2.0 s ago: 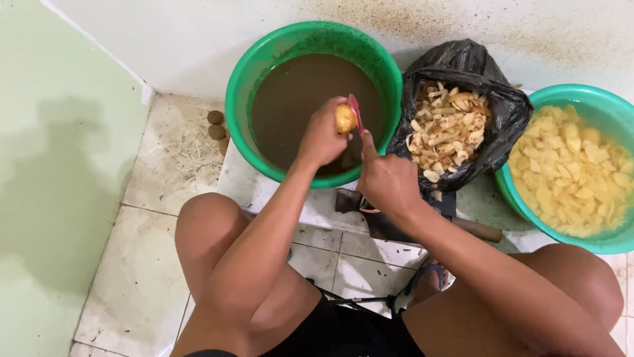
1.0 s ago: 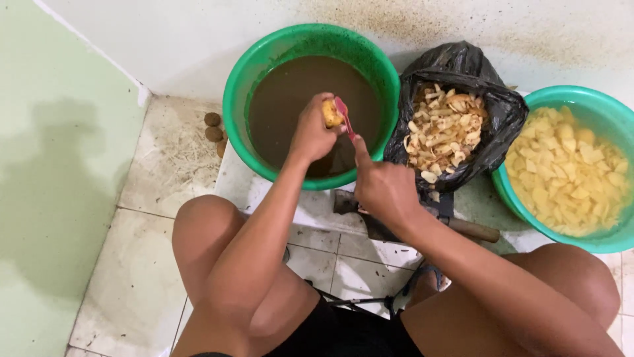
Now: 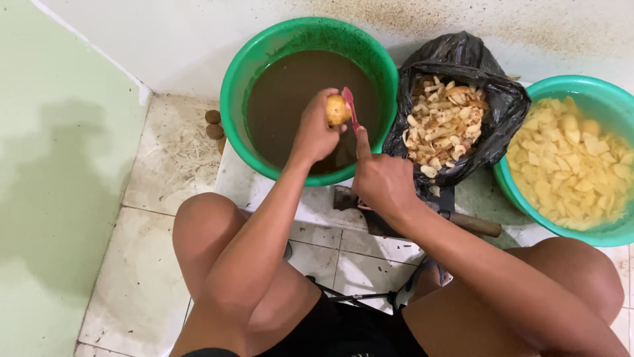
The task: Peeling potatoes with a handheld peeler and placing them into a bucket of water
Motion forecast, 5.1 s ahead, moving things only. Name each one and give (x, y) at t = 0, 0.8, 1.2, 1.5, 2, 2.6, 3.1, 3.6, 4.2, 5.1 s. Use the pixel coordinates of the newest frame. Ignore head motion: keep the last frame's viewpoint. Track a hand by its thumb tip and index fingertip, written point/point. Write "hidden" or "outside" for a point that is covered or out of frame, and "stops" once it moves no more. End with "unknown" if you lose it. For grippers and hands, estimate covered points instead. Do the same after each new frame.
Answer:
yellow potato: (337, 110) (342, 115) (321, 101) (314, 95) (327, 96) (328, 106) (320, 101) (327, 113) (324, 103) (333, 105)
red toothbrush: (354, 116) (359, 116) (346, 120) (339, 123) (333, 125) (354, 107) (342, 112) (342, 115) (358, 124) (350, 122)
left hand: (347, 131)/(337, 92) (354, 135)/(344, 97) (339, 118)/(320, 86) (328, 109)/(310, 84) (340, 115)/(325, 78) (345, 119)/(328, 87) (309, 80)/(325, 97) (312, 95)/(328, 116) (313, 84)/(321, 90) (326, 97)/(337, 81)
right hand: (366, 167)/(362, 129) (370, 155)/(366, 125) (363, 170)/(355, 136) (362, 179)/(348, 139) (357, 178)/(339, 139) (369, 140)/(364, 119) (361, 156)/(349, 126) (362, 162)/(349, 130) (373, 145)/(368, 133) (362, 168)/(360, 136)

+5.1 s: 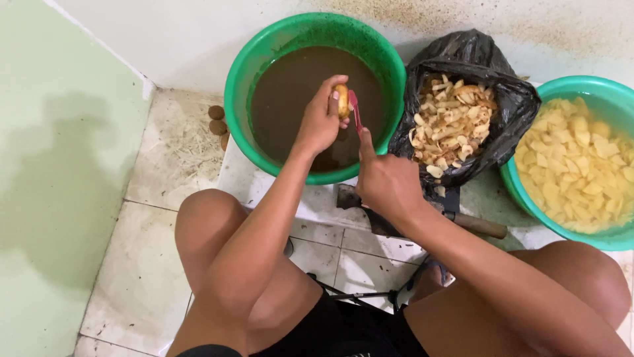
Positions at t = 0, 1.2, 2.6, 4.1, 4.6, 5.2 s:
yellow potato: (341, 101) (351, 109) (336, 101) (340, 95) (329, 89) (311, 86)
red toothbrush: (358, 119) (363, 107) (353, 106) (361, 109) (350, 109) (369, 95)
left hand: (333, 93)/(345, 77) (356, 109)/(349, 77) (325, 90)/(337, 80) (349, 99)/(337, 75) (322, 78)/(333, 87) (327, 103)/(314, 73)
right hand: (368, 166)/(367, 133) (371, 162)/(367, 122) (366, 158)/(361, 122) (369, 152)/(367, 125) (363, 152)/(357, 125) (389, 134)/(383, 107)

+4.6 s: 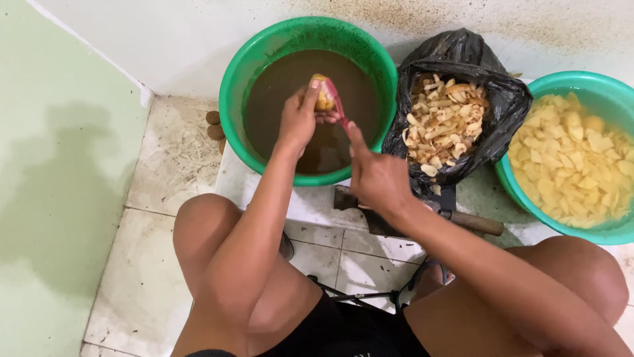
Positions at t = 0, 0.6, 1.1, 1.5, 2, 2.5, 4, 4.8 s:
yellow potato: (322, 92) (304, 90) (300, 84) (286, 75) (289, 75) (296, 80) (354, 83) (418, 109)
red toothbrush: (341, 111) (357, 98) (352, 115) (336, 153) (286, 200) (284, 206) (346, 192) (346, 192)
pink Y-shaped peeler: (426, 206) (426, 206) (426, 206) (426, 206) (426, 206) (426, 206) (467, 126) (489, 119)
left hand: (314, 81)/(326, 90) (320, 106)/(306, 77) (319, 100)/(306, 63) (303, 83)/(285, 59) (307, 84)/(288, 59) (307, 83)/(290, 57) (348, 92)/(358, 58) (407, 113)/(429, 86)
right hand: (357, 154)/(351, 126) (382, 135)/(375, 108) (374, 135)/(373, 117) (374, 180)/(371, 159) (335, 212)/(311, 200) (321, 217)/(315, 201) (471, 149)/(475, 135) (487, 140)/(482, 117)

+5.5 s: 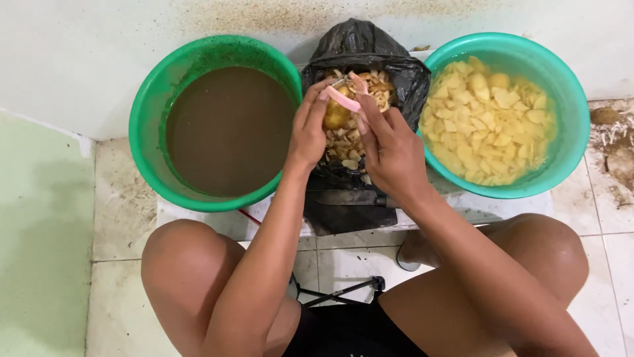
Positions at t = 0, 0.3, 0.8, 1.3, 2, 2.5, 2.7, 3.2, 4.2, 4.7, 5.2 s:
yellow potato: (337, 109) (339, 111) (335, 110) (341, 105) (339, 105) (340, 110) (338, 106) (337, 106) (337, 103) (330, 96) (307, 83)
pink Y-shaped peeler: (355, 103) (348, 104) (356, 102) (365, 100) (363, 101) (366, 102) (365, 100) (363, 104) (366, 103) (362, 105) (378, 116)
left hand: (319, 93)/(333, 79) (325, 87)/(344, 80) (322, 90)/(344, 88) (319, 91)/(336, 87) (320, 86)/(344, 93) (324, 87)/(344, 90) (321, 91)/(337, 85) (318, 81)/(332, 75) (321, 78)/(335, 84) (308, 77)/(324, 79) (283, 66)/(294, 62)
right hand: (367, 122)/(360, 92) (364, 123)/(357, 93) (368, 120)/(361, 92) (363, 124)/(360, 93) (361, 129)/(358, 95) (362, 128)/(361, 96) (361, 125)/(359, 92) (362, 126)/(360, 93) (360, 124)/(357, 94) (356, 129)/(354, 97) (380, 137)/(374, 110)

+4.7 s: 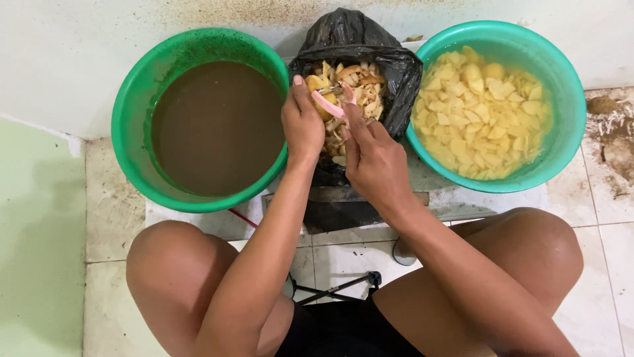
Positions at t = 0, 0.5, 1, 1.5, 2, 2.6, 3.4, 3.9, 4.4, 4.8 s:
yellow potato: (322, 98) (300, 86) (322, 91) (323, 96) (327, 102) (328, 99) (321, 98) (313, 92) (323, 93) (328, 93)
pink Y-shaped peeler: (342, 110) (362, 120) (380, 94) (356, 106) (350, 106) (349, 108) (342, 115) (340, 119) (354, 113) (357, 112)
left hand: (299, 80)/(316, 82) (274, 69)/(287, 65) (302, 78)/(323, 70) (303, 75)/(328, 73) (312, 81)/(336, 82) (309, 76)/(334, 73) (300, 85)/(325, 83) (290, 82)/(319, 80) (308, 73)/(327, 83) (307, 75)/(319, 67)
right hand: (348, 131)/(346, 100) (373, 139)/(367, 113) (390, 114)/(385, 83) (364, 127)/(359, 98) (356, 127)/(351, 95) (354, 130)/(351, 98) (347, 135)/(344, 104) (344, 143)/(342, 114) (360, 133)/(357, 100) (362, 133)/(359, 101)

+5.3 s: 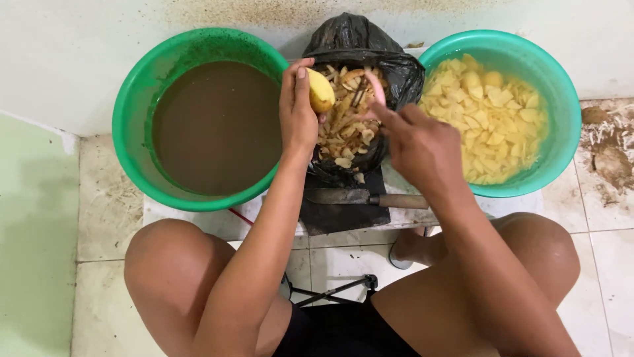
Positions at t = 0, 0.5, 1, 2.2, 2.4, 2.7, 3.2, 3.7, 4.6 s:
yellow potato: (318, 90) (329, 98) (338, 104) (323, 99) (324, 104) (332, 98) (337, 107) (339, 110) (331, 106)
pink Y-shaped peeler: (378, 106) (371, 106) (359, 110) (375, 104) (380, 99) (389, 93) (369, 100) (355, 108) (348, 114)
left hand: (301, 72)/(316, 66) (309, 81)/(333, 75) (316, 81)/(342, 77) (304, 78)/(325, 82) (308, 82)/(329, 87) (315, 79)/(337, 68) (324, 92)/(336, 82) (322, 94)/(347, 100) (308, 91)/(332, 88)
right hand: (388, 117)/(373, 101) (373, 127)/(373, 98) (364, 130)/(359, 100) (401, 126)/(375, 89) (401, 103)/(384, 87) (391, 114)/(403, 81) (376, 119)/(371, 88) (363, 131)/(357, 100) (355, 137)/(350, 105)

